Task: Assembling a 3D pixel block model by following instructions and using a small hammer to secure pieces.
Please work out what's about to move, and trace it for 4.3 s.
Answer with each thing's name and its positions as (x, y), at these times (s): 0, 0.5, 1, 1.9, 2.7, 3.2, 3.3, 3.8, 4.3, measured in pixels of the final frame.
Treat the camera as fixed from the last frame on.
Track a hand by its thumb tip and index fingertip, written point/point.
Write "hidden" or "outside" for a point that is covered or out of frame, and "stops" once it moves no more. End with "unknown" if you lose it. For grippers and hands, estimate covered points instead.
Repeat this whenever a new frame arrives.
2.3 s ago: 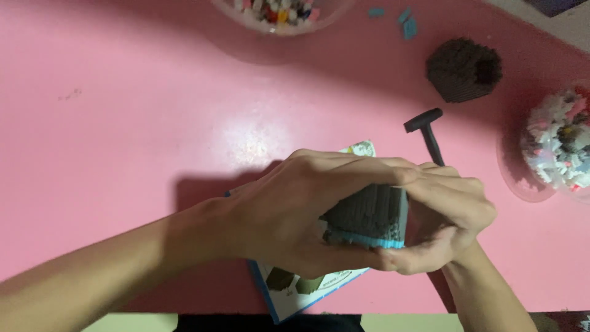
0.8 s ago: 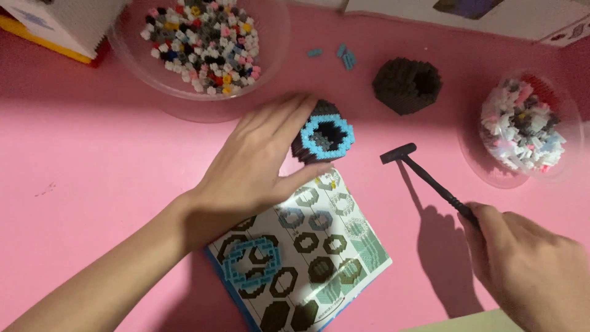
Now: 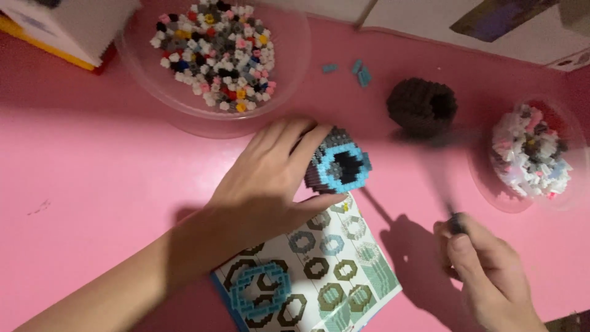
grey block model with blue rim: (337, 162) (336, 163) (338, 161) (341, 160) (338, 162) (339, 174) (340, 176) (340, 190) (347, 153)
small black hammer: (442, 183) (510, 187) (498, 177) (423, 181) (498, 174) (413, 172) (415, 175) (402, 130) (402, 130)
left hand: (344, 196)/(328, 127) (340, 199)/(325, 128) (341, 201)/(326, 129) (347, 201)/(328, 126) (341, 201)/(326, 127) (351, 204)/(333, 143) (353, 205)/(333, 146) (357, 227)/(328, 156) (347, 191)/(334, 121)
right hand: (457, 231)/(456, 261) (500, 232)/(492, 271) (499, 234)/(494, 277) (484, 247)/(501, 262) (505, 238)/(493, 271) (426, 202)/(448, 216) (415, 198)/(444, 196) (372, 219)/(378, 161) (363, 188)/(383, 130)

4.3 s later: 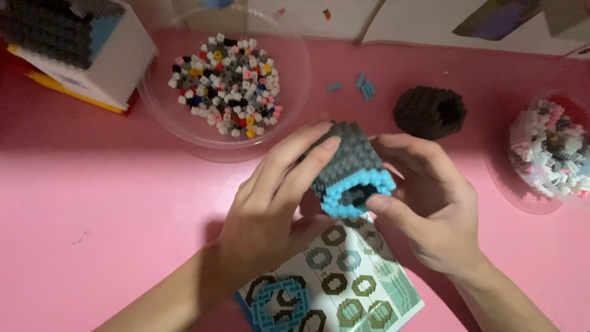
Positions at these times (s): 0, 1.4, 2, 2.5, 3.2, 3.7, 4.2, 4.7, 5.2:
grey block model with blue rim: (350, 170) (358, 189) (358, 190) (363, 193) (367, 183) (368, 200) (362, 193) (355, 202) (355, 195)
left hand: (352, 207)/(332, 144) (344, 213)/(348, 167) (343, 220)/(351, 165) (339, 225)/(357, 169) (339, 208)/(350, 162) (333, 229)/(359, 175) (338, 225)/(351, 164) (333, 231)/(350, 174) (336, 222)/(348, 165)
right hand: (370, 202)/(387, 144) (357, 216)/(368, 163) (359, 218)/(373, 164) (359, 226)/(370, 166) (365, 226)/(388, 155) (354, 223)/(373, 173) (367, 230)/(389, 165) (356, 228)/(368, 173) (355, 232)/(369, 155)

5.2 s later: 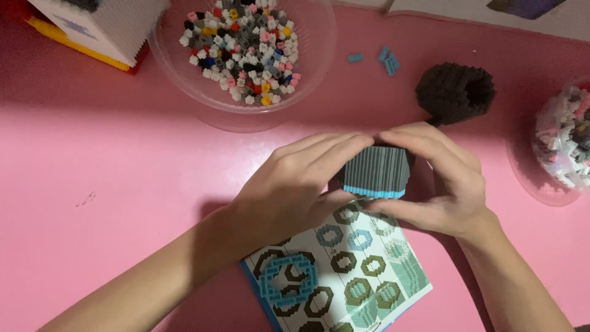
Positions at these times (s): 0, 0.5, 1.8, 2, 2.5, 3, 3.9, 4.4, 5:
grey block model with blue rim: (375, 172) (373, 145) (375, 167) (375, 165) (376, 165) (376, 167) (376, 175) (383, 162) (387, 172)
left hand: (359, 197)/(370, 140) (368, 157)/(361, 113) (382, 201)/(380, 137) (381, 200)/(380, 139) (380, 192)/(387, 135) (379, 191)/(388, 139) (377, 198)/(388, 147) (358, 189)/(370, 119) (336, 182)/(373, 143)
right hand: (370, 212)/(392, 131) (378, 190)/(403, 112) (407, 209)/(368, 144) (402, 208)/(369, 145) (401, 214)/(373, 148) (394, 214)/(372, 150) (386, 194)/(397, 143) (390, 180)/(403, 131) (384, 220)/(399, 136)

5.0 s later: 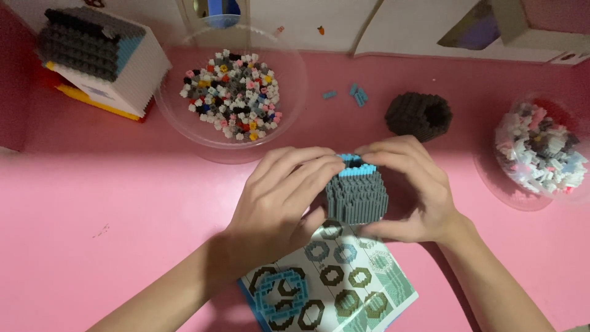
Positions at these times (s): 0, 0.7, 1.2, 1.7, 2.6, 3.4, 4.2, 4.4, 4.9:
grey block model with blue rim: (357, 190) (392, 172) (348, 144) (332, 130) stops
dark grey hollow block model: (418, 115) (418, 115) (418, 115) (418, 115) (420, 121) (427, 225) (343, 241) (322, 224) (299, 202)
light blue block ring: (281, 296) (281, 296) (281, 296) (281, 296) (283, 310) (243, 274) (249, 295) (239, 302) (241, 286)
left hand: (314, 201)/(340, 167) (338, 201)/(353, 171) unknown
right hand: (359, 233)/(365, 158) (377, 222)/(416, 130) (334, 184)/(360, 109) (320, 167)/(341, 102) (419, 145)/(449, 96) (419, 253)/(456, 209) (376, 254)/(323, 223) (356, 234)/(296, 204) (347, 194)/(277, 172)

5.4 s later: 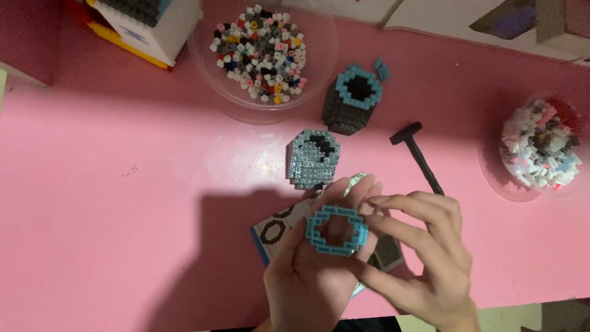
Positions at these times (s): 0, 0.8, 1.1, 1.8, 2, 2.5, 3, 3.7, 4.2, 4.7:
light blue block ring: (336, 231) (361, 231) (390, 282) (346, 282) (338, 263) (332, 141) (324, 141) (330, 140) (344, 133) (322, 144)
left hand: (301, 221)/(342, 184) (353, 239)/(365, 187) (363, 268)/(368, 223) (337, 295)/(325, 258) (328, 275)/(315, 244) (317, 212)/(289, 132) (317, 194)/(310, 129) (308, 184)/(304, 128) (307, 186)/(304, 128) (311, 186)/(304, 129)
right hand: (346, 252)/(371, 218) (343, 259)/(366, 211) (362, 295)/(396, 248) (381, 294)/(348, 264) (325, 282)/(342, 246) (330, 169)/(337, 120) (325, 169)/(330, 123) (329, 169)/(342, 125) (343, 165)/(361, 117) (323, 171)/(335, 126)

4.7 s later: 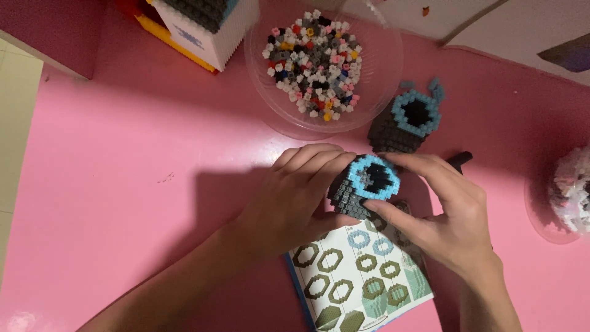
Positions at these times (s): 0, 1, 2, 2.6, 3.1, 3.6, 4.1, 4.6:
dark grey hollow block model: (358, 189) (364, 189) (362, 192) (353, 185) (381, 205) (383, 217) (386, 219) (385, 227)
light blue block ring: (373, 178) (374, 178) (373, 182) (370, 185) (389, 240) (392, 249) (395, 254) (392, 260)
left hand: (360, 226)/(354, 159) (362, 181)/(354, 170) (357, 186)/(370, 156) (367, 227)/(366, 157) (371, 253)/(376, 179) (376, 255)/(384, 194) (370, 251)/(379, 190) (370, 255)/(381, 202)
right hand: (367, 205)/(387, 159) (369, 209)/(383, 159) (391, 182)/(379, 179) (400, 186)/(392, 166) (406, 251)/(425, 190) (383, 258)/(400, 195) (392, 263)/(411, 201) (376, 266)/(396, 208)

